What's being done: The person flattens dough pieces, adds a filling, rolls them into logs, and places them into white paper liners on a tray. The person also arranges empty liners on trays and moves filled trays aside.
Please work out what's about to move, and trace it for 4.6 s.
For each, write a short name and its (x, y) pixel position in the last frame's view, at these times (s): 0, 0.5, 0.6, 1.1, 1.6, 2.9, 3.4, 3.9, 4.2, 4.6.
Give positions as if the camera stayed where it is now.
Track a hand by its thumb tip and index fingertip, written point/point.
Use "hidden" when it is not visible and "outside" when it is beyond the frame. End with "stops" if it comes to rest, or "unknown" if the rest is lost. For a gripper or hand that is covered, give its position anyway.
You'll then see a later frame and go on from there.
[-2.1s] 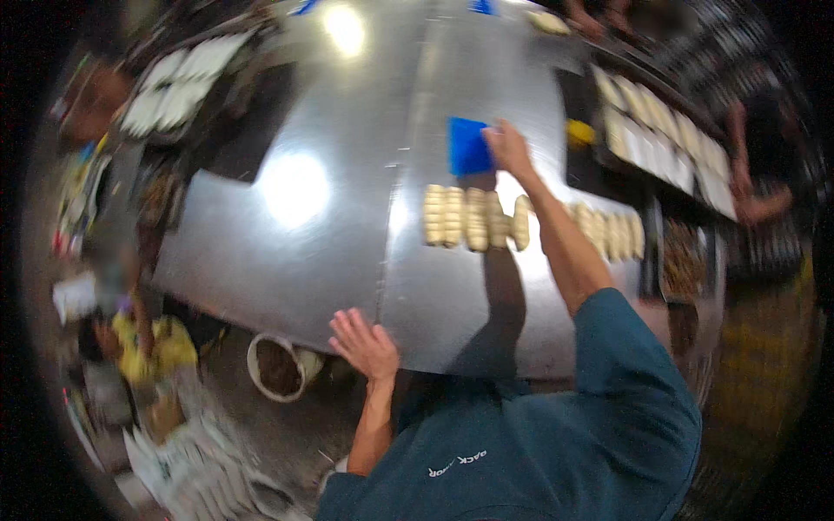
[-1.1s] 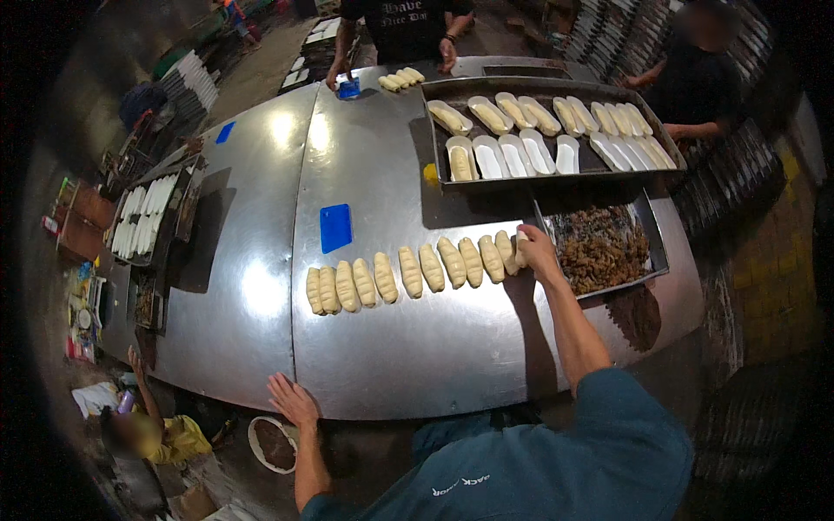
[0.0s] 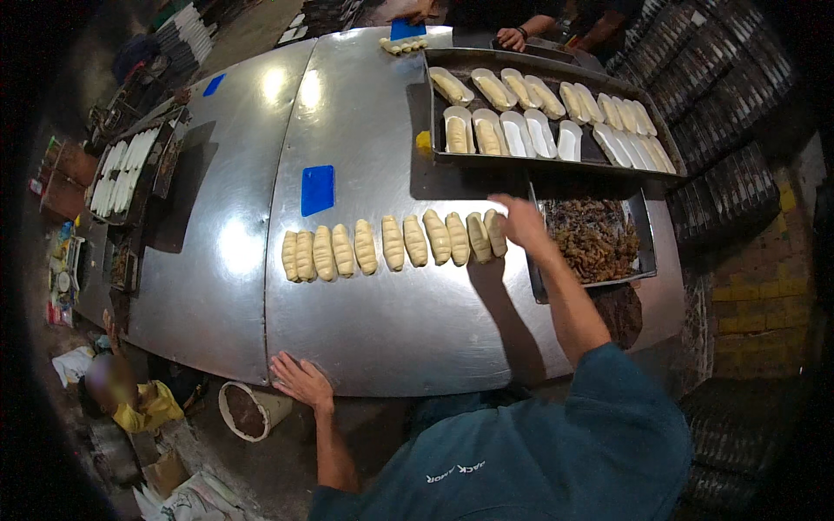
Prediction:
scored dough log: (496, 233) (498, 234) (498, 233) (522, 190) (511, 140) stops
scored dough log: (478, 237) (478, 237) (478, 237) (478, 237) (478, 237) (560, 140) (541, 142) stops
scored dough log: (457, 238) (457, 238) (457, 238) (457, 238) (457, 238) (457, 238) (457, 238) (455, 237) (488, 261) (506, 265)
right hand: (498, 207)/(492, 192) (499, 229)/(493, 212) (497, 228)/(494, 212) (523, 183)/(519, 170) (510, 140)/(502, 132) (555, 144)/(553, 124) (535, 146)/(529, 136) (453, 236)/(448, 218) (486, 256)/(482, 239) (505, 259)/(502, 240)

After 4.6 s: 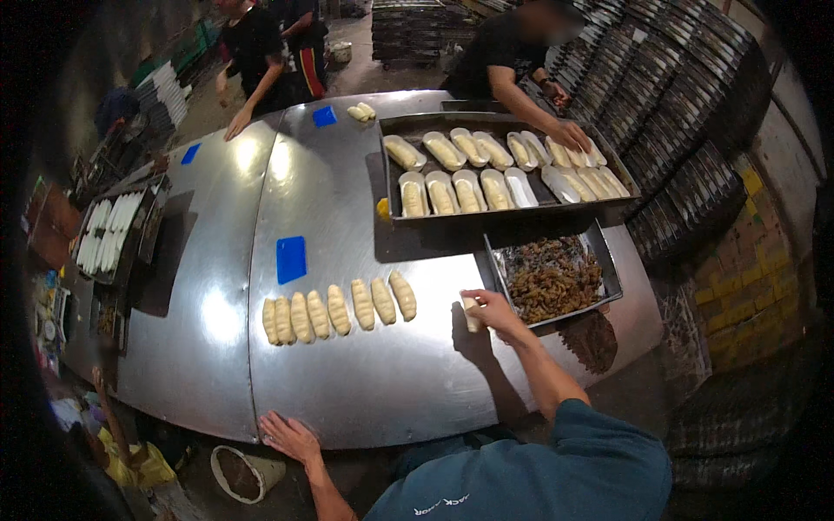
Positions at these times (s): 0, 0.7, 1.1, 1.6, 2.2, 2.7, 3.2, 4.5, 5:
scored dough log: (470, 313) (517, 185) (520, 190) (520, 190) (520, 190) (520, 190) (520, 190) hidden hidden
scored dough log: (403, 296) (403, 296) (399, 290) (481, 283) (553, 189) (554, 178) (554, 178) hidden hidden
left hand: (289, 421)/(269, 413) (283, 425)/(264, 416) (289, 424)/(269, 416) (284, 425)/(267, 417) (277, 427)/(262, 422) (279, 434)/(263, 428) (302, 437)/(280, 426) (649, 419)/(646, 409) (702, 340)/(700, 337)
right hand: (469, 308)/(465, 291) (508, 198)/(504, 189) (399, 303)/(392, 287) (487, 283)/(478, 260) (555, 195)/(549, 180) (500, 238)/(493, 218) (435, 434)/(428, 406) (686, 415)/(691, 399) (723, 374)/(726, 367)

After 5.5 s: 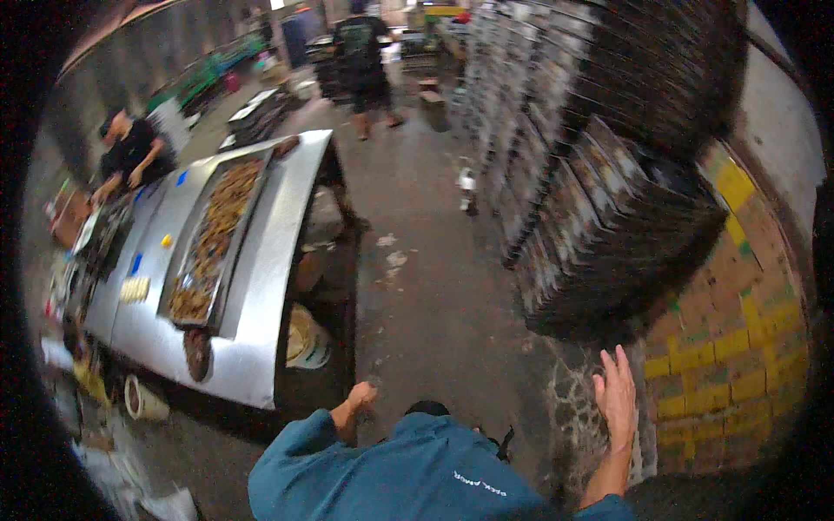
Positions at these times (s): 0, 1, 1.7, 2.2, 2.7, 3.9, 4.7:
scored dough log: (154, 277) (154, 277) (154, 277) (154, 277) (169, 290) (121, 320) (106, 335)
scored dough log: (150, 277) (150, 277) (150, 277) (150, 277) (150, 277) (120, 317) (102, 312)
left hand: (374, 397)/(370, 398) (320, 478)/(317, 468) (212, 453)/(214, 449) (153, 386)/(157, 383) (125, 327)/(129, 325) (115, 316)/(121, 315) (100, 331)/(103, 330)
right hand: (595, 382)/(605, 357) (281, 491)/(277, 488) (182, 455)/(180, 457) (146, 323)/(143, 315) (164, 288)/(167, 280) (123, 314)/(130, 307) (101, 311)/(104, 304)

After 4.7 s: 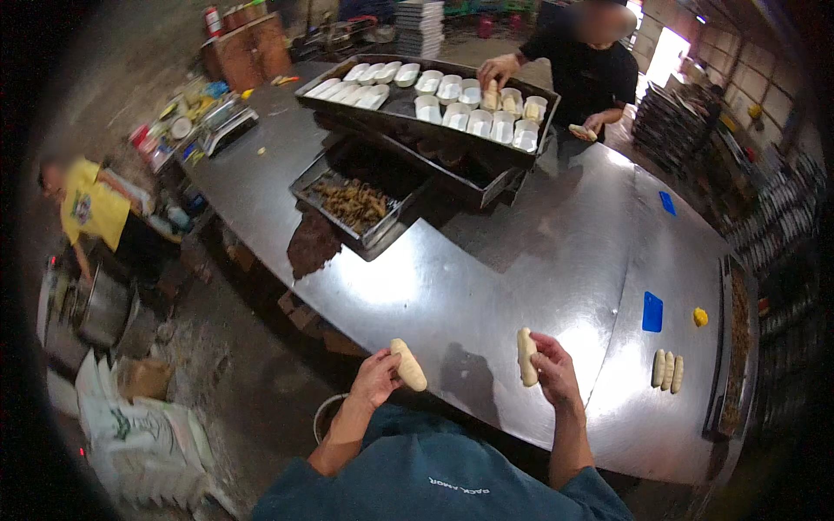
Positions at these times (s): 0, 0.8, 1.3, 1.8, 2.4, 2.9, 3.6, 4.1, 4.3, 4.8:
scored dough log: (408, 365) (329, 289) (412, 202) (512, 130) (496, 125) (502, 138) stops
scored dough log: (526, 357) (536, 143) (526, 144) stops
scored dough log: (669, 371) (669, 371) (669, 371) (669, 371) (669, 371) (669, 371) (669, 371) (658, 370) (615, 340) (486, 121)
scored dough log: (658, 369) (658, 369) (658, 369) (658, 369) (658, 369) (658, 369) (604, 365) (469, 360) (442, 346) (329, 277)
left hand: (397, 354)/(401, 348) (322, 280)/(328, 276) (396, 198)/(412, 197) (361, 213)/(374, 209) (319, 250)/(326, 250) (416, 279)/(421, 280) (608, 362)/(607, 367) (471, 370)/(466, 366) (451, 352)/(448, 351) (334, 279)/(344, 280)
right hand: (533, 355)/(533, 334) (532, 143)/(533, 143) (408, 215)/(422, 200) (511, 125)/(520, 122) (493, 131)/(500, 129) (640, 364)/(645, 355) (628, 371)/(628, 365) (660, 364)/(661, 360) (620, 343)/(620, 331) (490, 124)/(498, 113)

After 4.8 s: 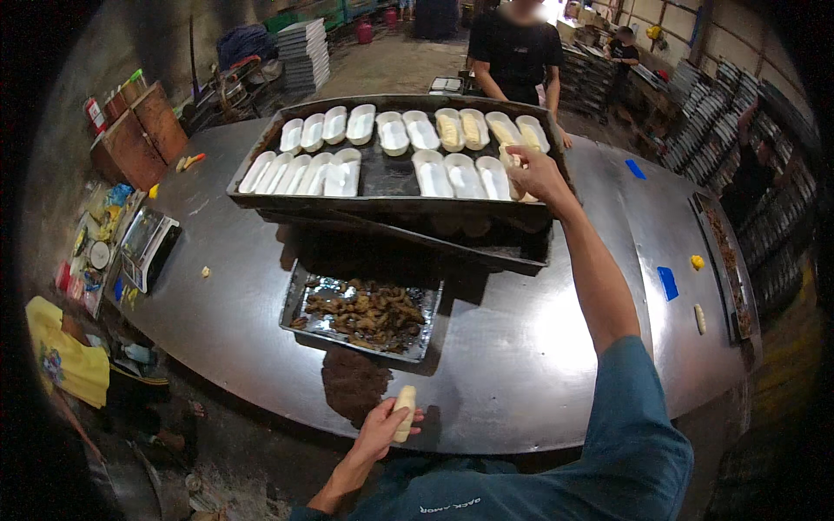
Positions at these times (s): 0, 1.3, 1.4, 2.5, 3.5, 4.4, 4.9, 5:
scored dough log: (700, 319) (700, 319) (700, 319) (690, 323) (462, 197) (430, 184) stops
scored dough log: (512, 172) (503, 186) stops
scored dough log: (404, 413) (461, 176) (460, 174) (470, 187) stops
left hand: (408, 410)/(412, 402) (352, 402)/(356, 389) (349, 410)/(353, 398) (519, 411)/(514, 408) (368, 408)/(370, 399) (390, 393)/(390, 398) (601, 430)/(595, 431) (633, 457)/(625, 457)
right hand: (515, 174)/(512, 154) (455, 183)/(463, 175) (454, 185)/(462, 180) (688, 329)/(692, 320) (468, 187)/(463, 170) (503, 390)/(504, 373) (618, 464)/(623, 453) (644, 486)/(649, 478)

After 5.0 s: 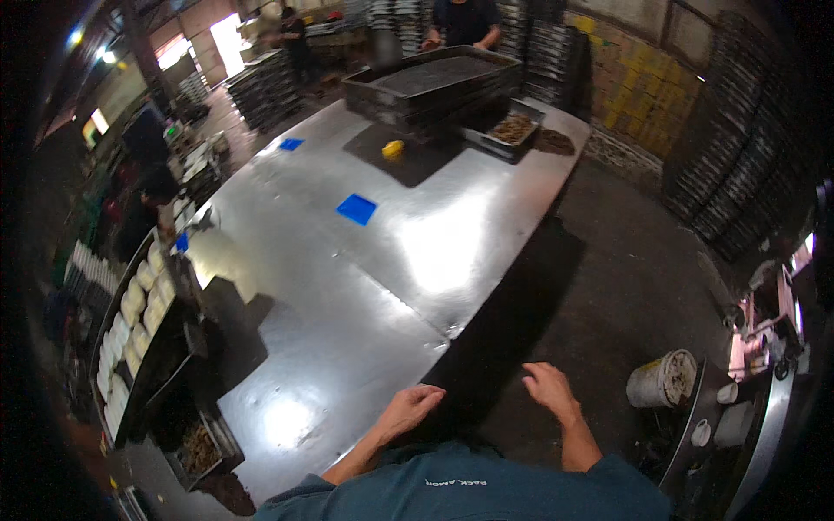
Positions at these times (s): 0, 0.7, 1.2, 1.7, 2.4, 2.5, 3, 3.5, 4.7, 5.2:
scored dough log: (159, 306) (159, 306) (159, 306) (159, 306) (159, 306) (159, 306) (165, 306) (168, 326) (237, 329) (246, 340)
scored dough log: (167, 290) (167, 290) (167, 290) (167, 290) (167, 290) (167, 290) (176, 283) (184, 299) (253, 297) (262, 311)
scored dough log: (130, 363) (130, 363) (130, 363) (130, 363) (130, 363) (130, 363) (133, 364) (129, 406) (201, 415) (211, 421)
scored dough log: (152, 320) (152, 320) (152, 320) (152, 320) (152, 320) (152, 320) (157, 322) (163, 349) (244, 355) (255, 369)
scored dough log: (140, 344) (140, 344) (140, 344) (140, 344) (140, 344) (140, 344) (143, 347) (144, 380) (220, 388) (232, 400)
dark baking tray with white paper liners: (133, 332) (133, 332) (133, 332) (133, 332) (133, 332) (133, 332) (133, 346) (128, 378) (181, 400) (191, 383)
left hand: (434, 395)/(437, 394) (490, 321)/(489, 328) (466, 243)/(465, 249) (463, 309)/(464, 315) (173, 406)/(175, 406) (152, 395)/(156, 395) (132, 371)/(141, 376) (129, 430)/(133, 419) (209, 442)/(220, 434) (216, 451)/(240, 452)
right hand: (526, 381)/(526, 367) (553, 345)/(550, 333) (529, 248)/(522, 241) (480, 223)/(467, 224) (195, 277)/(200, 264) (173, 275)/(186, 256) (182, 289)/(173, 264) (214, 304)/(195, 272) (282, 302)/(271, 270) (261, 239)/(270, 230)

